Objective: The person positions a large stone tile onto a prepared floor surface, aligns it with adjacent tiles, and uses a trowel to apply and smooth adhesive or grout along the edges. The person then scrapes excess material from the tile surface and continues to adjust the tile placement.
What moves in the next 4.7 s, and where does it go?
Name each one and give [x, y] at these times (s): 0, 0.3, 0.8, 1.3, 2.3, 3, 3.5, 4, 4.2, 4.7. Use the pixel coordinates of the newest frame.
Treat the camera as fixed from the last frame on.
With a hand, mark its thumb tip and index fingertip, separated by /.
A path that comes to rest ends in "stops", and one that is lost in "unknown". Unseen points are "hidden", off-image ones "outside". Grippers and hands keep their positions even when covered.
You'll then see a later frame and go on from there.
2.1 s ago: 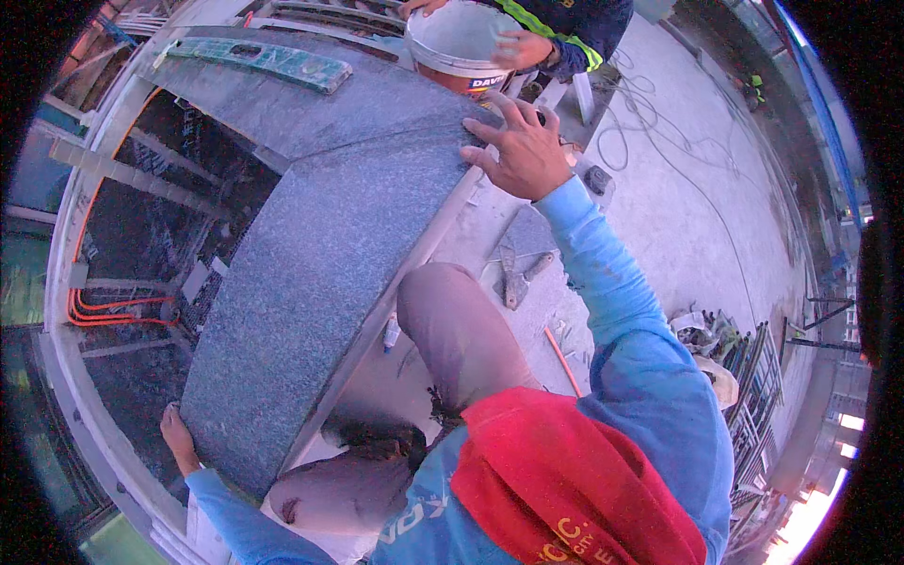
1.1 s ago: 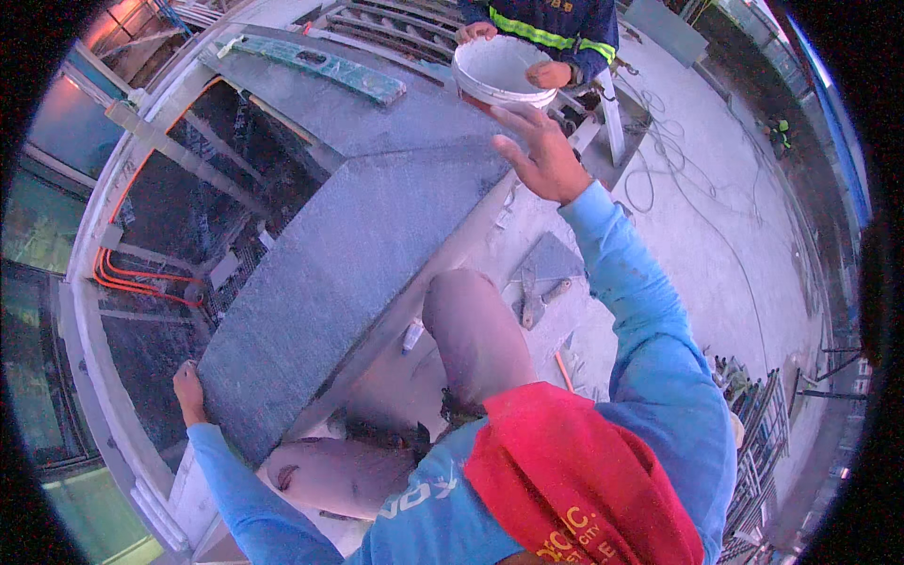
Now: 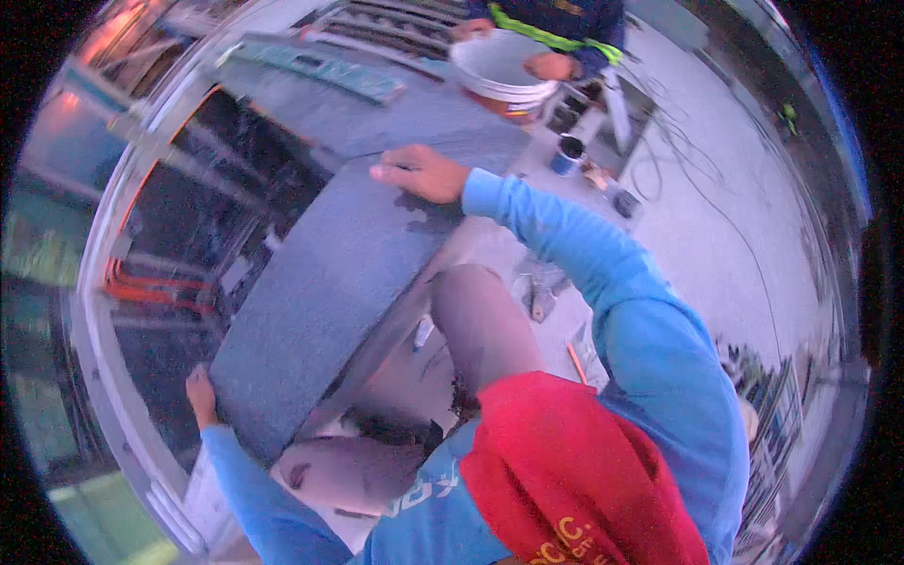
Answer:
right hand: [379, 177]/[391, 186] [297, 234]/[305, 213] [296, 233]/[315, 210] [300, 229]/[311, 202] [300, 225]/[316, 195] [301, 230]/[314, 196] [299, 230]/[310, 200] [296, 233]/[314, 208] stops

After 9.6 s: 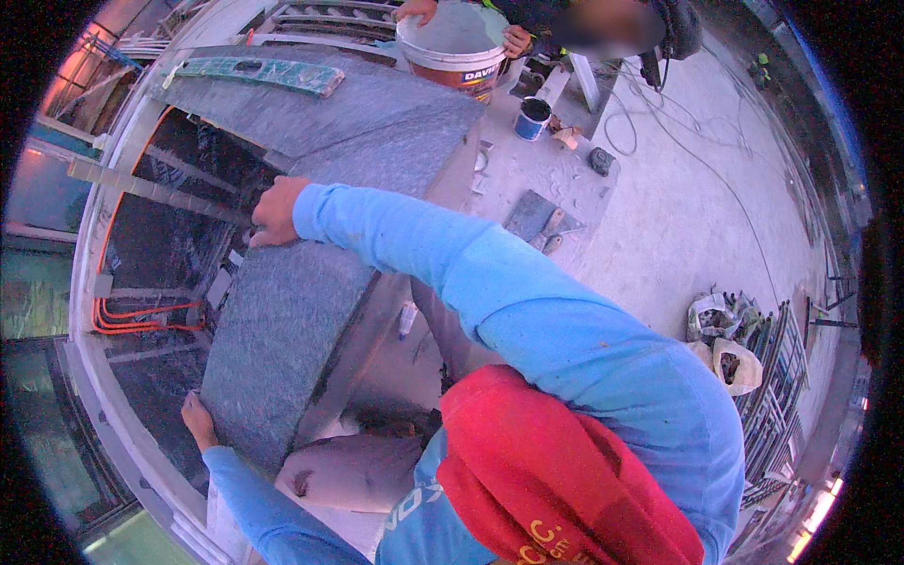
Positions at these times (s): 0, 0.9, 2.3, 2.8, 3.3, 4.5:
left hand: [192, 393]/[197, 392] [196, 394]/[195, 389] [209, 375]/[213, 370] [208, 374]/[209, 375] [197, 384]/[202, 382] [202, 382]/[201, 377]
right hand: [256, 245]/[275, 223] [253, 240]/[270, 220] [287, 172]/[298, 150] [279, 189]/[294, 165] [259, 225]/[275, 195] [257, 231]/[274, 208]

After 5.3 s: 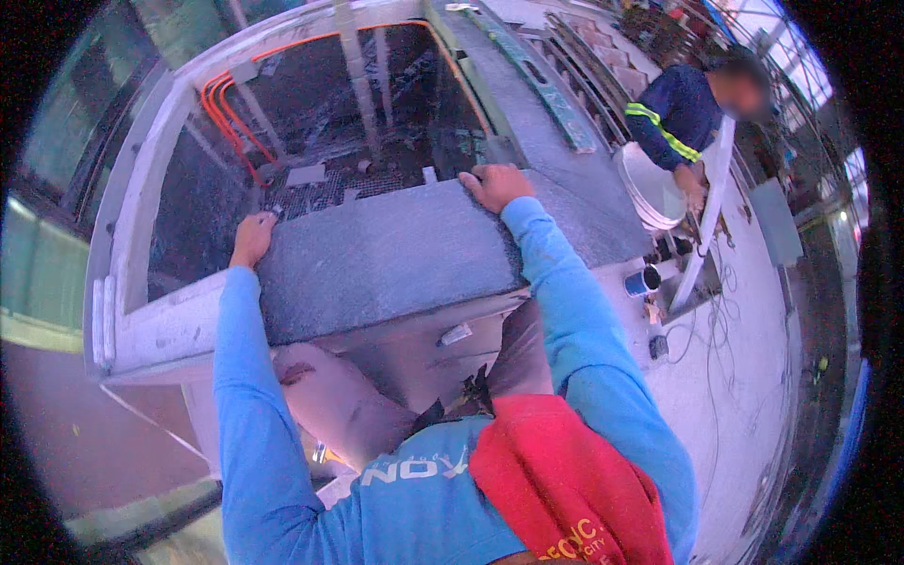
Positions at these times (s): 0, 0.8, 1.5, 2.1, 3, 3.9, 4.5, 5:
right hand: [463, 178]/[476, 176] [460, 179]/[475, 183] [461, 179]/[475, 183] [463, 180]/[475, 181] [503, 164]/[510, 151] [487, 166]/[519, 158] [482, 164]/[514, 163] [572, 189]/[563, 177]

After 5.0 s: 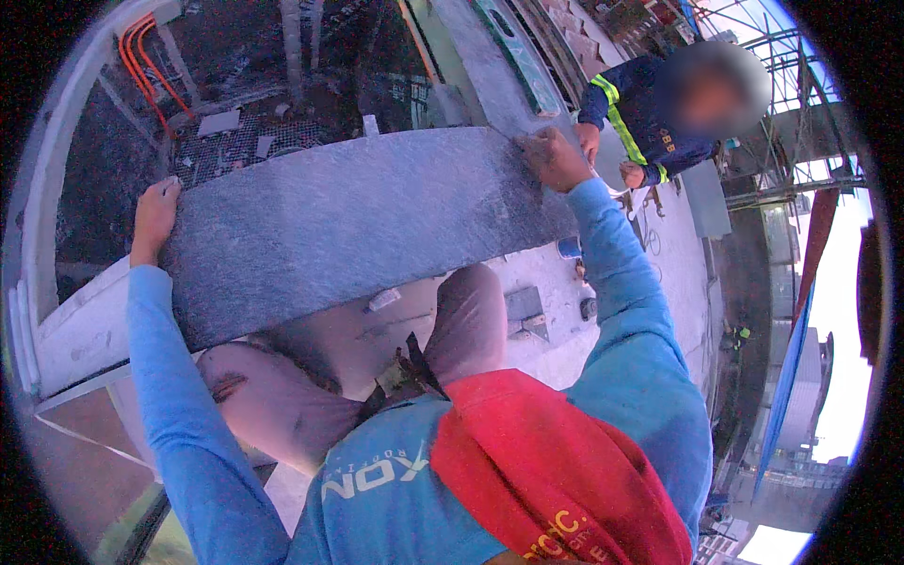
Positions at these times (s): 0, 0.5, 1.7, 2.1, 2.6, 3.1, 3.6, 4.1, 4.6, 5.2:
narrow putty knife: [531, 322] [531, 322] [531, 322] [531, 322] [531, 322] [520, 324] [521, 315] [516, 284] [541, 256] [559, 265]
right hand: [529, 154]/[519, 139] [529, 157]/[521, 143] [435, 283]/[434, 286] [433, 315]/[433, 298] [530, 307]/[535, 300] [522, 328]/[526, 320] [524, 318]/[529, 314] [510, 278]/[506, 278] [546, 255]/[532, 254] [566, 260]/[547, 262]

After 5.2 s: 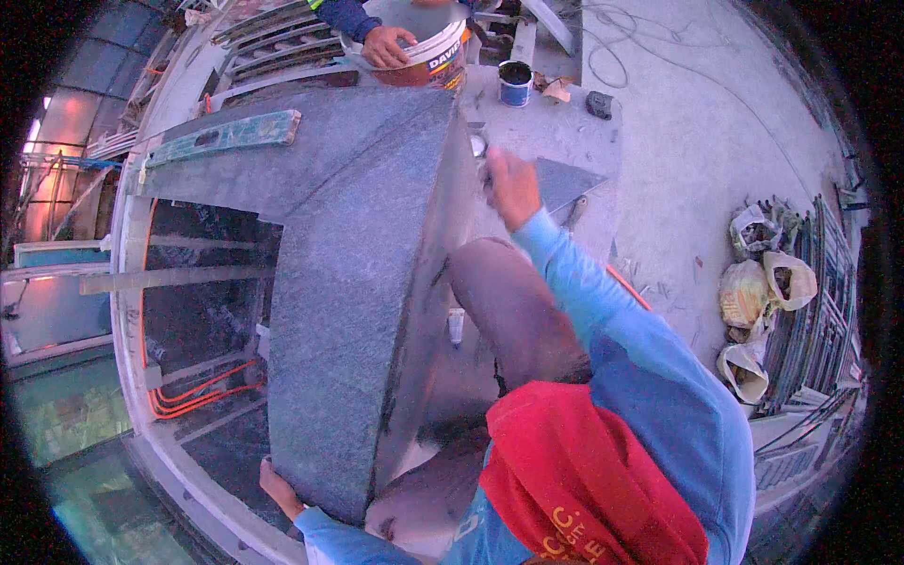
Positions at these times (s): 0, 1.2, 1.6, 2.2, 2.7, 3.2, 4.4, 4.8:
narrow putty knife: [489, 169] [471, 189] [504, 139] [473, 115] [497, 103] [502, 119] [469, 109] [470, 104]
right hand: [487, 156]/[485, 174] [464, 167]/[463, 186] [502, 154]/[513, 147] [491, 141]/[509, 135] [510, 105]/[521, 130] [519, 123]/[526, 149] [482, 111]/[505, 105] [480, 108]/[503, 96]

